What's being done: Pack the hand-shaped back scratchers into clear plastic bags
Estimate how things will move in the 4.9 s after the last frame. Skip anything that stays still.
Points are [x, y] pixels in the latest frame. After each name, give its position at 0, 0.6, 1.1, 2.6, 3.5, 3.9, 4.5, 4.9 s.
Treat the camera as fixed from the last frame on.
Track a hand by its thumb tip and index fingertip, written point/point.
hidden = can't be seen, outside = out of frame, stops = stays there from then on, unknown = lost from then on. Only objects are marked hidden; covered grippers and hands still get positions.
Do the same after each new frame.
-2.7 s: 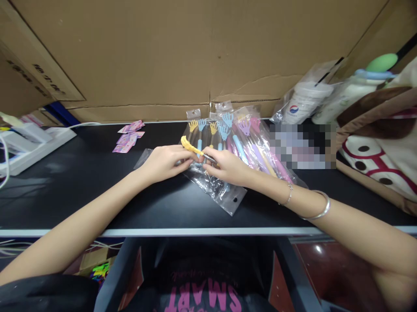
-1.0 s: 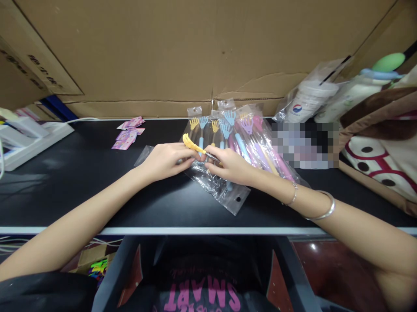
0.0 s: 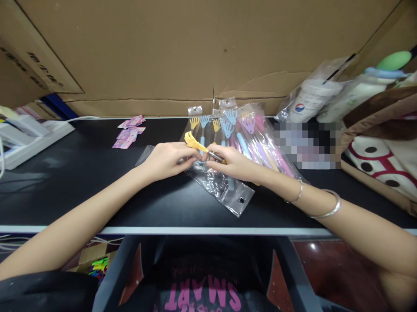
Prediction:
yellow hand-shaped back scratcher: [219, 159] [219, 158] [217, 160] [214, 164] stops
left hand: [193, 159]/[198, 159] [196, 163]/[195, 163] [197, 162]/[195, 162] [197, 163]/[193, 163] [197, 163]/[190, 165] stops

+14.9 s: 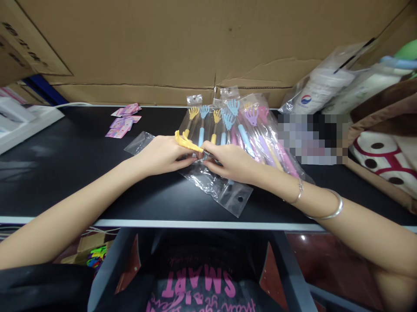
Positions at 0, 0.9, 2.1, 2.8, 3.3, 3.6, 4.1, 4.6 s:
yellow hand-shaped back scratcher: [212, 155] [214, 152] [228, 144] [229, 143] [228, 143] stops
empty clear plastic bag: [192, 166] [193, 164] [190, 156] [192, 151] [191, 149] [190, 150] [193, 150] [193, 153]
left hand: [193, 158]/[193, 155] [194, 155]/[195, 154] [191, 143]/[186, 147] [187, 141]/[186, 139] [186, 137]/[181, 137] [187, 137]/[181, 139] [191, 144]/[186, 144] [193, 144]/[188, 145]
right hand: [205, 162]/[207, 160] [205, 161]/[205, 159] [211, 145]/[210, 145] [211, 145]/[209, 138] [206, 141]/[205, 140] [208, 136]/[204, 143] [206, 155]/[204, 147] [207, 151]/[203, 148]

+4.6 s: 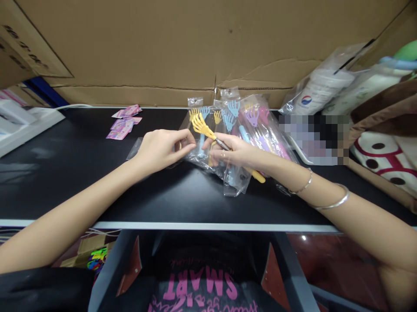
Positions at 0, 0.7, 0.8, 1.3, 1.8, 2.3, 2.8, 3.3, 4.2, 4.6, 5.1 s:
left hand: [194, 145]/[189, 146] [192, 145]/[185, 146] [193, 144]/[185, 147] [193, 142]/[182, 148] [190, 141]/[178, 148] [190, 140]/[178, 147] [191, 141]/[179, 148] [190, 141]/[180, 148] [192, 146]/[182, 151] stops

